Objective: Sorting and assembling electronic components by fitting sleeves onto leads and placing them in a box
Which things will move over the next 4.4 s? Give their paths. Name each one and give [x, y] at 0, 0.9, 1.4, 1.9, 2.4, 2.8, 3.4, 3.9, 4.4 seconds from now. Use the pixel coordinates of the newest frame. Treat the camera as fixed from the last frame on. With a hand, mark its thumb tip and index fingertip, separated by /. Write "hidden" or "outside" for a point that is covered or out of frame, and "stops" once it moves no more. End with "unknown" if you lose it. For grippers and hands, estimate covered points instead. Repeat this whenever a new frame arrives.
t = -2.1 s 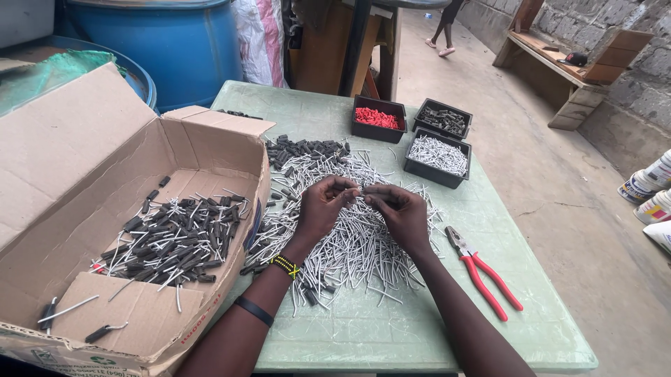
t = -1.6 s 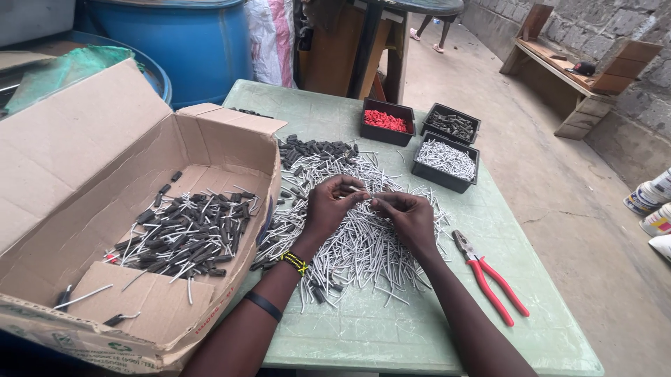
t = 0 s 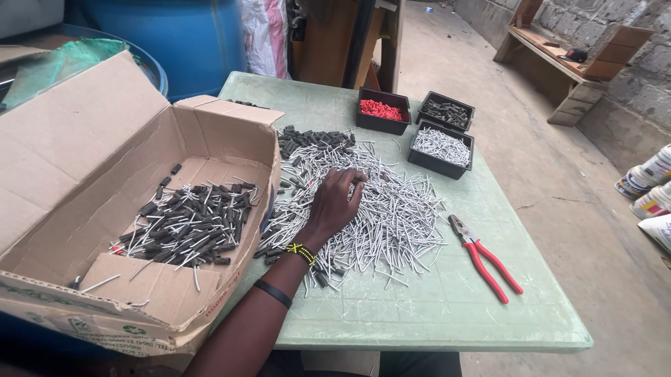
black sleeve: hidden hidden hidden [352, 141] [369, 182] [373, 183] [373, 184] [376, 180] [375, 179]
left hand: [361, 184]/[365, 182] [336, 174]/[341, 172] [333, 180]/[337, 175] [332, 179]/[335, 170] [366, 187]/[363, 180] [362, 182]/[360, 180] [367, 181]/[365, 179] [370, 183]/[368, 178] [365, 175]/[365, 169]

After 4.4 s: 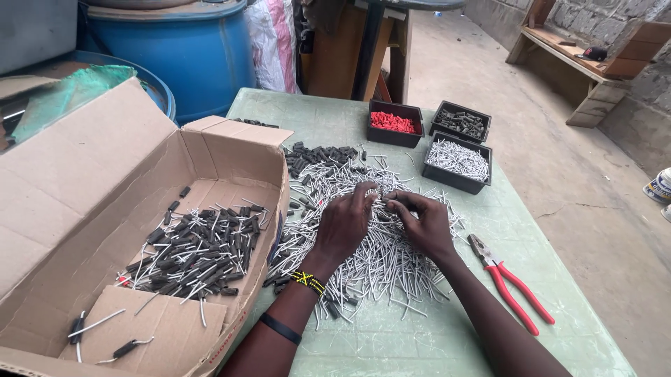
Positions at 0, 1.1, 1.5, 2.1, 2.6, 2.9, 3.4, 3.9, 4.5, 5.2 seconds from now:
black sleeve: hidden hidden hidden [361, 176] [387, 196] [387, 206] [387, 207] [391, 206] [388, 205] [394, 193]
white wire lead: hidden hidden hidden hidden hidden hidden hidden hidden [375, 207] [369, 194]
left hand: [377, 196]/[376, 189] [339, 198]/[340, 194] [341, 207]/[344, 200] [342, 207]/[343, 201] [349, 197]/[351, 188] [371, 214]/[379, 202] [379, 207]/[381, 192] [376, 214]/[381, 207] [367, 211]/[373, 203] [364, 192]/[363, 190]
right hand: [389, 204]/[385, 199] [385, 169]/[378, 161] [370, 166]/[362, 162] [369, 182]/[361, 175] [388, 207]/[382, 195] [397, 216]/[393, 212] [390, 212]/[389, 205] [395, 207]/[394, 201] [393, 207]/[392, 203] [400, 196]/[403, 192]

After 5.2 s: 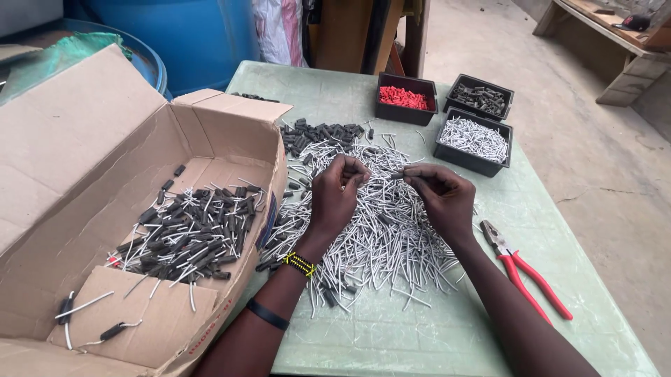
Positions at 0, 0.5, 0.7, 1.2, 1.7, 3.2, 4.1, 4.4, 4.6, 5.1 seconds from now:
black sleeve: [397, 175] [386, 185] [385, 190] [383, 149] hidden hidden hidden hidden hidden hidden
white wire lead: [370, 176] [378, 182] [377, 184] [370, 155] hidden hidden hidden hidden hidden hidden
black sleeve: hidden hidden hidden hidden hidden [394, 177] [387, 179] [384, 183] [396, 163] [321, 57]
white wire lead: hidden hidden hidden hidden hidden [367, 173] [381, 179] [375, 180] [386, 161] [303, 41]
left hand: [365, 173]/[363, 171] [376, 179]/[365, 174] [380, 182]/[365, 169] [347, 163]/[346, 159] [366, 203]/[363, 205] [363, 167]/[359, 163] [382, 178]/[378, 174] [373, 174]/[375, 169] [375, 183]/[378, 181] [392, 225]/[391, 219]
right hand: [404, 178]/[408, 174] [389, 192]/[387, 182] [386, 194]/[380, 186] [386, 154]/[387, 142] [310, 154]/[295, 151] [397, 177]/[400, 170] [391, 179]/[388, 177] [392, 184]/[384, 183] [405, 167]/[397, 164] [336, 72]/[317, 57]

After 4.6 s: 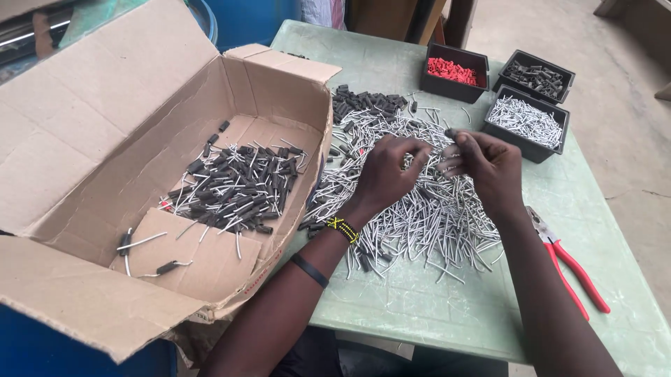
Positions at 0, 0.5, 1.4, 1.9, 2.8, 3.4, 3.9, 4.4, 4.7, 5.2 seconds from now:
black sleeve: [451, 133] outside hidden hidden hidden hidden hidden hidden hidden hidden
white wire lead: [440, 130] outside hidden hidden hidden hidden hidden hidden hidden hidden
black sleeve: hidden hidden hidden [422, 166] [424, 145] [428, 148] [437, 155] [449, 148] [459, 85] hidden
white wire lead: hidden hidden hidden hidden [451, 148] [442, 151] [429, 155] [436, 143] [445, 78] hidden
left hand: [427, 151]/[431, 149] [437, 196]/[436, 190] [434, 174]/[428, 172] [429, 155]/[426, 157] [418, 136]/[420, 133] [423, 141]/[423, 136] [429, 149]/[420, 140] [415, 137]/[420, 143] [423, 170]/[424, 166] [411, 174]/[411, 171]
right hand: [461, 137]/[451, 134] [439, 13]/outside [451, 161]/[444, 156] [446, 191]/[436, 178] [459, 154]/[460, 144] [448, 157]/[450, 148] [445, 158]/[446, 149] [454, 152]/[457, 146] [465, 94]/[470, 84] [340, 133]/[334, 116]

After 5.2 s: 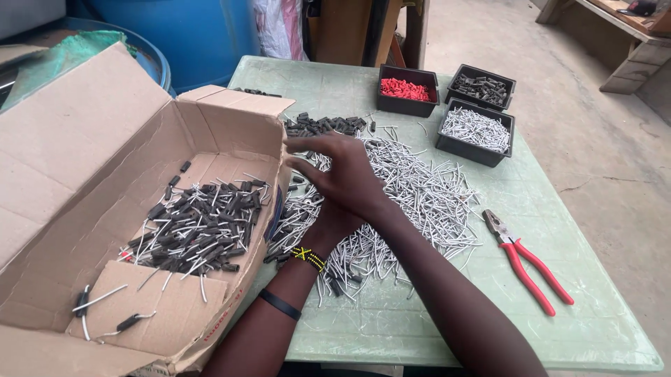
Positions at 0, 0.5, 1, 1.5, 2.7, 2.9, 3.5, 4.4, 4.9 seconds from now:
black sleeve: hidden hidden hidden [401, 190] [406, 181] [411, 178] [405, 173] [408, 158] hidden
white wire lead: hidden hidden hidden hidden [378, 163] [383, 163] [389, 166] [397, 157] hidden
left hand: [373, 191]/[373, 188] [359, 177]/[374, 176] [380, 189]/[381, 186] [385, 188]/[382, 186] [369, 155]/[363, 152] [369, 154]/[362, 150] [382, 160]/[374, 155] [384, 186]/[387, 175] [382, 196]/[376, 200]
right hand: [290, 161]/[281, 147] [417, 184]/[413, 178] [399, 198]/[400, 189] [394, 197]/[391, 189] [395, 186]/[394, 176] [400, 185]/[404, 171] [405, 180]/[402, 167] [414, 161]/[407, 155] [287, 158]/[286, 157]

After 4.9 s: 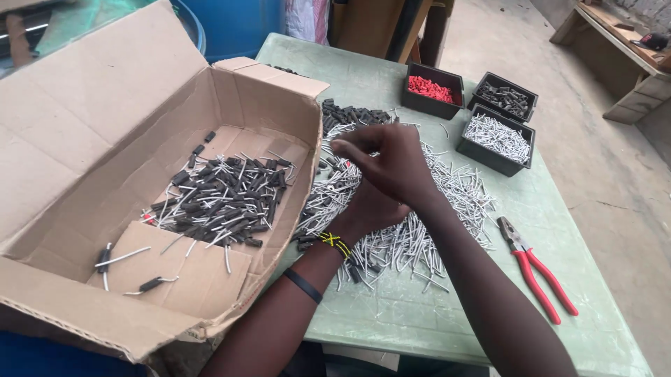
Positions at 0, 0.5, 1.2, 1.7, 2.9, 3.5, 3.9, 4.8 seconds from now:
left hand: [408, 193]/[402, 197] [414, 191]/[409, 190] [395, 154]/[401, 137] [417, 179]/[419, 170] [408, 177]/[421, 164] [426, 182]/[429, 167] [422, 170]/[423, 161] [420, 174]/[419, 160]
right hand: [335, 143]/[333, 142] [423, 188]/[418, 183] [419, 198]/[421, 195] [422, 194]/[423, 188] [434, 180]/[433, 176] [429, 181]/[431, 174] [433, 178]/[437, 169] [431, 180]/[429, 174]

